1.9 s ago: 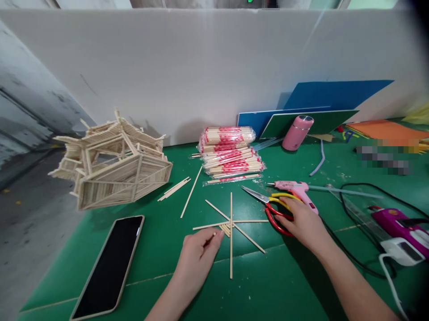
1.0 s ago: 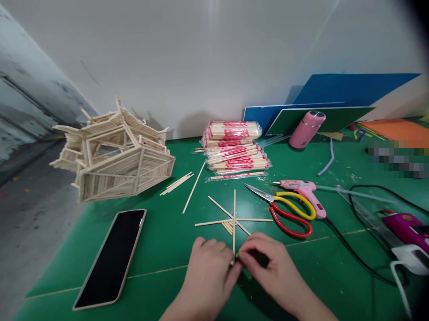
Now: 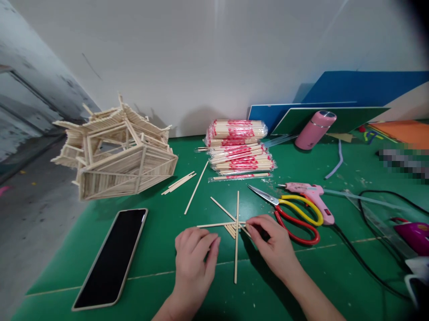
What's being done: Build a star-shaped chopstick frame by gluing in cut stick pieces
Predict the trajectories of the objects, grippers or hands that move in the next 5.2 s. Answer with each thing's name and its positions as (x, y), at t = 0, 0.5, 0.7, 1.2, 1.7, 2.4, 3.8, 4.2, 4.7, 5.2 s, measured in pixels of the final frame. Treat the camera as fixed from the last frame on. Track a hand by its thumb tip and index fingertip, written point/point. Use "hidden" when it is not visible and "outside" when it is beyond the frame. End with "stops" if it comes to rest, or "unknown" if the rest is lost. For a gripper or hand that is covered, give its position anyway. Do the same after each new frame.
tiny cut stick piece: (245, 226) (244, 229) (244, 233) (244, 235) (242, 230) stops
left hand: (216, 240)/(219, 240) (239, 236)/(244, 234) (241, 237)/(246, 239) (238, 250)/(241, 245) (238, 247)/(243, 240) stops
right hand: (250, 229)/(246, 229) (249, 235)/(242, 233) (250, 236)/(244, 235) (252, 238)/(245, 235) (249, 235)/(244, 229) (247, 230)/(241, 230) (246, 228)/(243, 229) (247, 229)/(244, 230) (246, 230)/(240, 227) (248, 235)/(240, 230)

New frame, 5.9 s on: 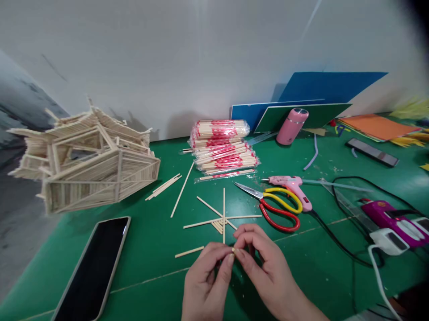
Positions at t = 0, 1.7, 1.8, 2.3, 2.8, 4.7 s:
pink hot glue gun: (292, 186) hidden (314, 169) (257, 210) (254, 222) (271, 236)
tiny cut stick piece: (233, 251) (233, 250) (226, 240) (233, 239) (237, 243) (216, 231)
left hand: (232, 260)/(238, 259) (231, 254)/(238, 254) (228, 246)/(233, 249) (232, 238)/(233, 244) (239, 243)/(239, 252) (217, 233)/(216, 235)

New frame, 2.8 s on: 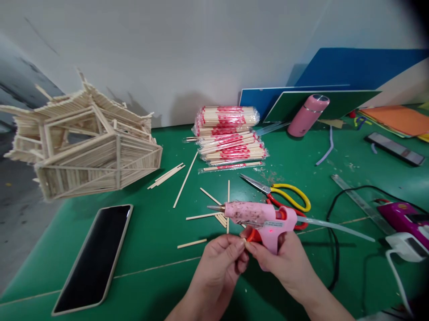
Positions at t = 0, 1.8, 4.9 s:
pink hot glue gun: (263, 220) (280, 235) hidden
tiny cut stick piece: (243, 241) (220, 225) (221, 228)
left hand: (246, 242)/(245, 251) (221, 228)/(220, 230) (221, 231)/(220, 233)
right hand: (246, 244)/(244, 236) (279, 256)/(271, 255) unknown

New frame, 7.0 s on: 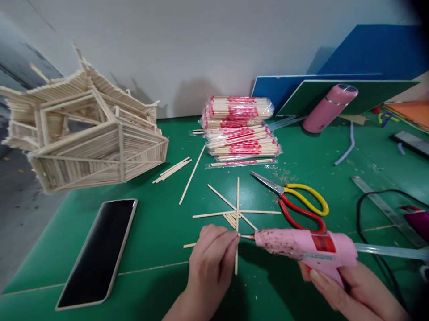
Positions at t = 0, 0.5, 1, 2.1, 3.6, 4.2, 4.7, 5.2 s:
pink hot glue gun: hidden hidden hidden (309, 227) (320, 176) stops
tiny cut stick piece: (239, 235) (231, 227) (230, 227) (234, 231) (245, 230) (242, 226) (243, 226) (245, 229)
left hand: (234, 242)/(242, 241) (231, 232)/(230, 234) (228, 228)/(228, 231) (233, 232)/(233, 237) (246, 233)/(247, 235) (246, 233)/(247, 233) (246, 235)/(248, 234) (246, 239)/(249, 232)

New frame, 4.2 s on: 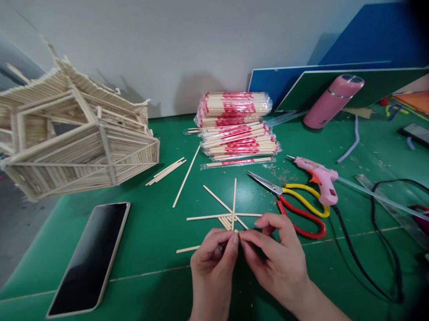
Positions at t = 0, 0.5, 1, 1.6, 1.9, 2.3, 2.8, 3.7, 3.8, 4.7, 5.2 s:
tiny cut stick piece: (236, 232) (237, 233) (238, 236) (241, 227) (234, 220) hidden hidden hidden hidden hidden hidden
left hand: (239, 240)/(240, 240) (239, 243)/(242, 241) (238, 247)/(242, 239) (230, 258)/(236, 243) (237, 260)/(235, 240) (236, 260)/(235, 243) (235, 259)/(236, 242) (236, 222)/(241, 218) (236, 222)/(241, 219) (233, 226)/(236, 216) (235, 229)/(238, 217)
right hand: (249, 241)/(241, 235) (248, 241)/(239, 233) (248, 241)/(242, 237) (249, 231)/(243, 231) (241, 225)/(237, 230) (237, 226)/(235, 227) (237, 223)/(235, 223) (249, 227)/(247, 228) (249, 227)/(247, 229) (245, 224)/(241, 219) (242, 222)/(239, 218)

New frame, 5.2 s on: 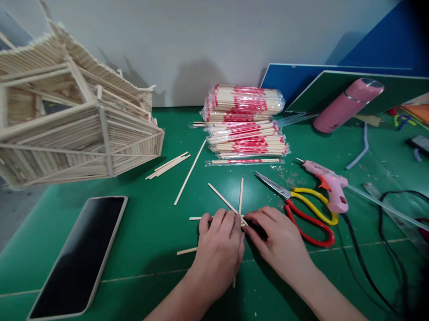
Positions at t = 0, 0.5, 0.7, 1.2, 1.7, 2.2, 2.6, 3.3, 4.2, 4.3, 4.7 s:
left hand: (241, 232)/(244, 219) (242, 232)/(244, 219) (242, 231)/(244, 219) (242, 231)/(245, 219) (243, 230)/(245, 219) (243, 230)/(245, 219) (242, 230)/(244, 219) (246, 244)/(248, 226) (245, 240)/(248, 222) (245, 240)/(247, 222) (242, 235)/(245, 217)

